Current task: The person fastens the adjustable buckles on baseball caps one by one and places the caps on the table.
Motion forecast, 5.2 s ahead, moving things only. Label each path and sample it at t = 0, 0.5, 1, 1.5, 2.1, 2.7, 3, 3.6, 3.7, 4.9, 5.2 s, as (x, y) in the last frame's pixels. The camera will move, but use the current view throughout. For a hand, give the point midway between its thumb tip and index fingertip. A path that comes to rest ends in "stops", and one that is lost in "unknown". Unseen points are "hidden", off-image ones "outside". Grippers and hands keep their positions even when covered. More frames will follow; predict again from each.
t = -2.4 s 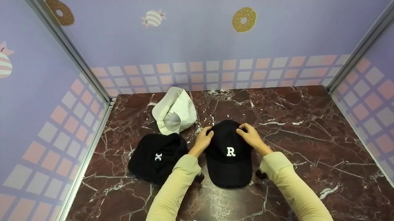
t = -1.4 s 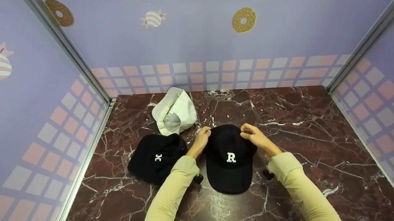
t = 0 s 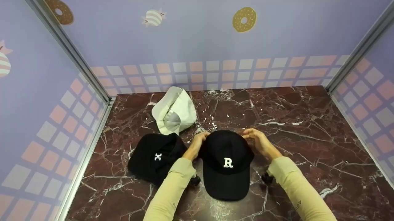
black baseball cap with white letter R: (227, 164) (228, 164) (225, 164) (223, 164) (222, 159) (222, 158) (222, 157) (222, 142) (222, 141) (224, 131) (223, 124)
left hand: (207, 135) (203, 141) (202, 139) (200, 138) (203, 133) (196, 136) (197, 138) (200, 131) (200, 130) (217, 147) (217, 141)
right hand: (245, 132) (244, 145) (241, 145) (240, 142) (242, 132) (248, 135) (245, 136) (245, 131) (245, 131) (245, 135) (244, 129)

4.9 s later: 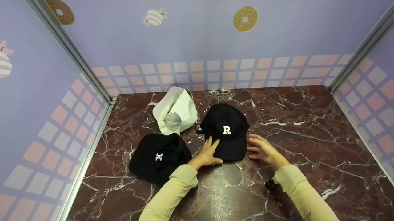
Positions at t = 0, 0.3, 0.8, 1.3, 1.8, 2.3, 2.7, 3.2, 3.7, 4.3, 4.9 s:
black baseball cap with white letter R: (225, 131) (224, 124) (222, 115) (222, 113) (228, 112) stops
black baseball cap with white X-shaped emblem: (159, 158) (159, 158) (159, 158) (159, 158) (159, 158) (159, 158) (162, 158) (172, 155) (185, 151) (200, 148) (212, 145)
left hand: (218, 148) (218, 141) (212, 132) (213, 133) (208, 128) (186, 135) (187, 138) (201, 145) (212, 147) (225, 151) (235, 155)
right hand: (246, 135) (246, 129) (241, 125) (240, 126) (246, 130) stops

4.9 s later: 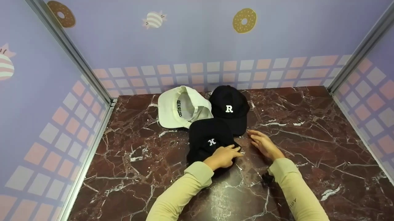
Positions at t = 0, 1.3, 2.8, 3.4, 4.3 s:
black baseball cap with white X-shaped emblem: (212, 145) (221, 147) (220, 149) (220, 150) (222, 153)
left hand: (235, 155) (206, 145) (197, 146) (199, 141) (208, 143)
right hand: (248, 131) (240, 135) (238, 153) (234, 145) (233, 146)

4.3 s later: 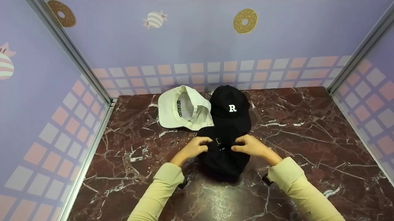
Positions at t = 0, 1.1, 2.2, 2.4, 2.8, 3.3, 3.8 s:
left hand: (208, 144) (227, 148) (212, 147) (209, 144) (216, 144) (222, 141) (219, 147)
right hand: (234, 146) (234, 151) (239, 153) (239, 153) (228, 149) (224, 149) (230, 146)

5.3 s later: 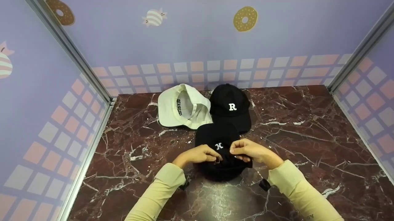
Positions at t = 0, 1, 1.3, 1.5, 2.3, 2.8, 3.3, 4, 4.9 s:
right hand: (230, 150) (226, 156) (226, 155) (224, 155) (220, 156) (229, 157) (227, 157) (222, 157) (227, 157)

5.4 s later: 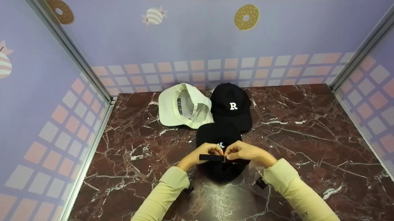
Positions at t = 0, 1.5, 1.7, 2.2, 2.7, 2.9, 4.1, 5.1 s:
right hand: (225, 156) (215, 150) (213, 152) (216, 158) (223, 154) (224, 155) stops

